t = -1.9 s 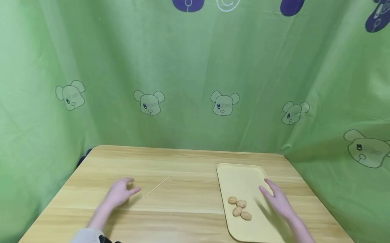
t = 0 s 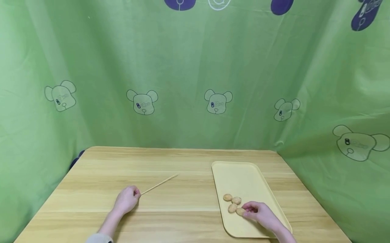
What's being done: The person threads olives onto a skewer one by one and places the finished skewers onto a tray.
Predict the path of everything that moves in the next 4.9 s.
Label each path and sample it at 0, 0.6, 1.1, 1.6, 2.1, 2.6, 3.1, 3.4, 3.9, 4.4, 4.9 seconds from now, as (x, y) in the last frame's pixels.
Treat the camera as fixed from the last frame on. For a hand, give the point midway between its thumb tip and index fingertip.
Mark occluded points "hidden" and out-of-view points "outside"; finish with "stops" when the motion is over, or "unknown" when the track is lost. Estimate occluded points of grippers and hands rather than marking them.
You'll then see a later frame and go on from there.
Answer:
thin wooden skewer: (154, 187) (154, 184) (159, 185) (165, 184) (167, 189) (173, 192) (176, 194) (177, 194) stops
tan olive: (241, 212) (244, 210) (238, 201) (226, 193) (219, 191) (218, 192) (218, 194) stops
left hand: (150, 194) (150, 191) (155, 190) (158, 189) (159, 193) (161, 195) (163, 195) stops
right hand: (251, 210) (253, 206) (247, 199) (235, 192) (228, 192) (227, 191) (226, 192) stops

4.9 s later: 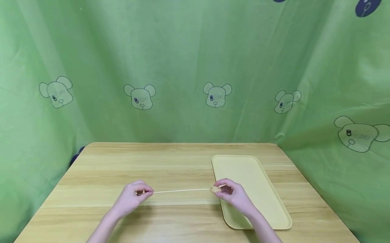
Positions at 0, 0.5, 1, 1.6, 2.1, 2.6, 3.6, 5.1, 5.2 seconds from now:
thin wooden skewer: (178, 191) (181, 189) (184, 188) (188, 188) stops
tan olive: (215, 190) (215, 188) (216, 187) (216, 187) (214, 189) (217, 189) (216, 186) (205, 187) (204, 188)
left hand: (164, 192) (167, 191) (172, 189) (176, 189) (181, 191) (179, 189) stops
right hand: (224, 188) (224, 187) (225, 185) (225, 186) (223, 188) (226, 188) (226, 185) (215, 186) (214, 186)

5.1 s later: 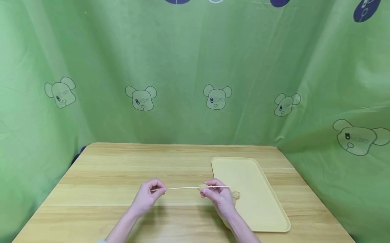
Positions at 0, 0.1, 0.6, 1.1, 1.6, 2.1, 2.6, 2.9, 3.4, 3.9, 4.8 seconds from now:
thin wooden skewer: (190, 188) (189, 188) (190, 188) (191, 188) (192, 190) (193, 191) (195, 192) (195, 191) (195, 192) (196, 193) (192, 191)
tan olive: (204, 188) (202, 188) (199, 189) (195, 189) (192, 191) (191, 191) (190, 193) (189, 192) (188, 193) stops
left hand: (177, 189) (177, 188) (177, 188) (179, 189) (181, 191) stops
right hand: (213, 187) (212, 187) (209, 187) (205, 188) (203, 190) (201, 190) (200, 191) (199, 191) (198, 191) (197, 192) (200, 190)

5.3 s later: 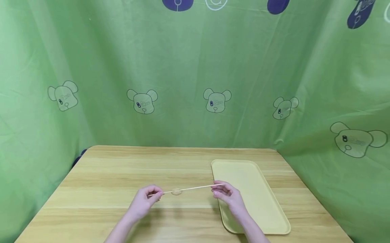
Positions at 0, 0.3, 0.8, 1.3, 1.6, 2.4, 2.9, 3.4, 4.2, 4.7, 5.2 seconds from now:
tan olive: (232, 205) (232, 205) (232, 205) (232, 205) (232, 205) (231, 206) (230, 198) (229, 195) stops
right hand: (224, 187) (238, 186) (246, 195) (243, 201) (241, 201) (239, 204) (237, 198) (236, 195) stops

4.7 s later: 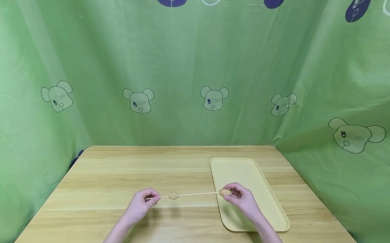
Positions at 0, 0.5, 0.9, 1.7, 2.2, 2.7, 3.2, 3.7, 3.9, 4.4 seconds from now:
tan olive: (225, 193) (224, 193) (222, 192) (220, 191) (217, 192) (216, 193) (215, 190) (216, 189) (216, 190) (211, 191)
right hand: (232, 191) (232, 191) (230, 191) (228, 190) (226, 190) (225, 191) (224, 190) (225, 188) (226, 189) (222, 190)

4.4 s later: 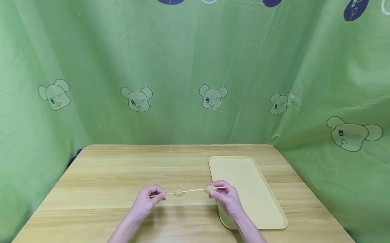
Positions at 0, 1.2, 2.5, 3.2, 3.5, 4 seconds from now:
tan olive: (210, 190) (202, 192) (196, 194) (198, 193) (197, 193) (192, 189)
right hand: (221, 188) (213, 191) (207, 193) (208, 191) (209, 191) (227, 186)

